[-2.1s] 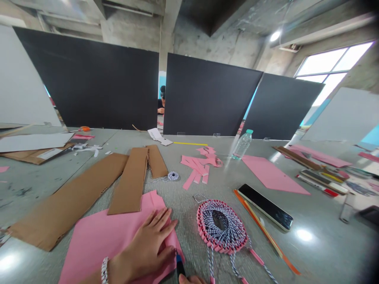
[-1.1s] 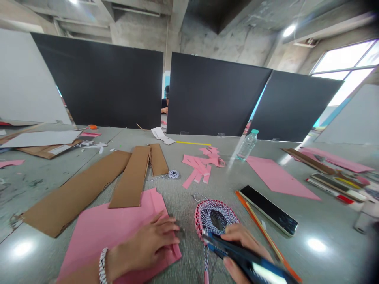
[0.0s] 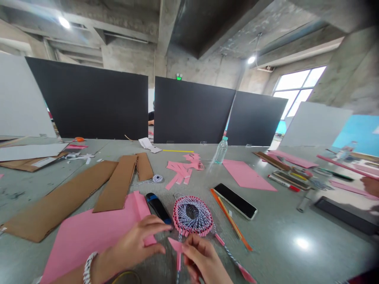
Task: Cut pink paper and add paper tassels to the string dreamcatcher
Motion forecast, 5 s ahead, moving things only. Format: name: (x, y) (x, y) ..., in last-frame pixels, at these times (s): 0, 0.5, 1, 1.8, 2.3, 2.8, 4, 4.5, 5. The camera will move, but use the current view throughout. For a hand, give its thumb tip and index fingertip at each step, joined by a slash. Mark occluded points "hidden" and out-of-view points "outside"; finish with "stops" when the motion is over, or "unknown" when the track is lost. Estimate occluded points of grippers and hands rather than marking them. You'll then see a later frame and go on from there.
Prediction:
small pink paper tassel: (176, 245) outside outside (243, 276) outside (234, 283) (229, 282) (225, 276) (224, 280)
left hand: (165, 244)/(170, 228) (198, 279)/outside outside (220, 283)/(225, 279) (213, 270)/(215, 271) (218, 270)/(218, 272) (219, 273)/(223, 277) (223, 272)/(222, 272) (217, 269)/(223, 261)

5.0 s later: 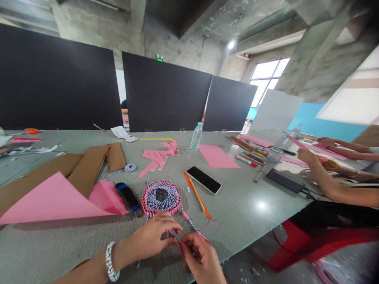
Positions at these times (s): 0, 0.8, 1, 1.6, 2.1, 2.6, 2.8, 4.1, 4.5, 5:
large pink paper sheet: (62, 203) (52, 244) (51, 252) (48, 245) (56, 238) (60, 219) (70, 220) (68, 217) stops
blue and black utility knife: (129, 198) (129, 198) (129, 198) (128, 185) (118, 181) (133, 168) (133, 173) (138, 184) (131, 205) (130, 206)
small pink paper tassel: (182, 248) (181, 264) (181, 264) hidden hidden hidden hidden hidden hidden hidden
left hand: (177, 241)/(183, 234) (97, 226)/(106, 217) (88, 223)/(92, 218) (107, 216)/(117, 207) (113, 224)/(120, 207) (108, 206)/(115, 196) (106, 206)/(115, 196) (113, 211)/(118, 186) (113, 215)/(119, 188) (115, 213)/(121, 191)

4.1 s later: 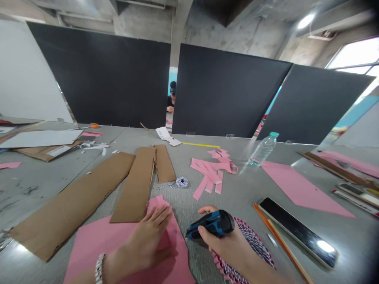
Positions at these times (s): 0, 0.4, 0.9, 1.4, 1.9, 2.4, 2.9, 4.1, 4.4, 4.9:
large pink paper sheet: (127, 248) (127, 245) (127, 245) (127, 245) (127, 245) (133, 254) stops
blue and black utility knife: (210, 225) (196, 249) (194, 249) (193, 250) (219, 230) (177, 236) (171, 233) (177, 237) (183, 233) (204, 211)
left hand: (173, 249)/(176, 212) (170, 252)/(175, 213) (173, 250)/(177, 216) (169, 239)/(178, 215) (173, 250)/(172, 209) (162, 232)/(156, 209) (150, 246)/(163, 223) (164, 257)/(165, 222) (159, 258)/(167, 223) (160, 248)/(167, 221)
right hand: (200, 223)/(198, 214) (192, 255)/(183, 240) unknown

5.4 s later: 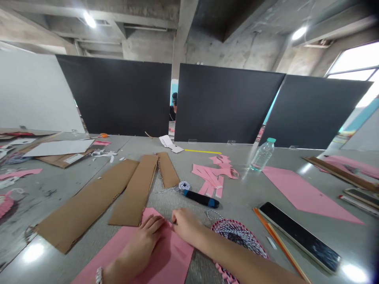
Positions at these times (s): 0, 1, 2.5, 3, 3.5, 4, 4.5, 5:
small pink paper tassel: (172, 225) outside outside outside outside outside outside outside
left hand: (162, 237)/(171, 229) outside unknown
right hand: (173, 225)/(174, 225) outside outside unknown

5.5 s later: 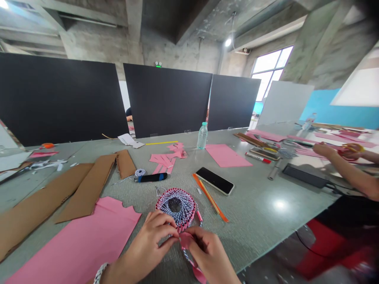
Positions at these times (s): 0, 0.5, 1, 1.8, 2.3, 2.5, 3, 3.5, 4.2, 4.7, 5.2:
small pink paper tassel: (186, 240) (184, 239) (182, 243) (180, 245) (182, 249) (182, 253) (182, 251) (179, 247) (181, 247) (184, 265) (177, 277)
left hand: (177, 235)/(181, 238) (174, 243)/(181, 236) (171, 250)/(179, 244) (176, 239)/(179, 245) (174, 245)/(179, 235) (173, 255)/(180, 248) (177, 251)/(179, 254) (177, 244)/(178, 252) (177, 244)/(178, 249) (180, 253)/(183, 256) outside
right hand: (182, 235)/(181, 246) (184, 233)/(182, 242) (180, 240)/(178, 242) (180, 241)/(176, 250) (180, 245)/(181, 240) (182, 248)/(180, 240) (183, 250)/(179, 241) (179, 245)/(177, 243) (180, 242)/(185, 257) (197, 248)/(199, 266) (206, 273)/outside

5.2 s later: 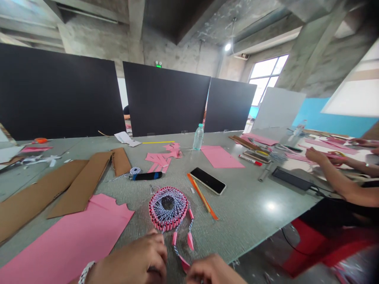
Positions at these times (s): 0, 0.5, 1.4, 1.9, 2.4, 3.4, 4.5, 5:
string dreamcatcher: (168, 207) (168, 207) (169, 211) (169, 187) (172, 144) (166, 145) (157, 151) (164, 147)
small pink paper tassel: (185, 266) (185, 266) (185, 266) (185, 248) (176, 175) (170, 195) (172, 196) (175, 187)
small pink paper tassel: (166, 270) (159, 281) (160, 257) (161, 245) (157, 191) (156, 187) (157, 189) (147, 186)
left hand: outside (156, 269)/(162, 277) (143, 259)/(154, 248) (158, 190)/(160, 184) (155, 170)/(151, 156) (174, 187)/(172, 186) (175, 191)/(173, 181) (136, 190)/(142, 162)
right hand: (194, 266)/(193, 279) (207, 252)/(198, 251) (210, 244)/(209, 249) (181, 182)/(186, 182) (188, 144)/(186, 139) (184, 145)/(180, 142) (175, 150)/(173, 147) (180, 146)/(180, 143)

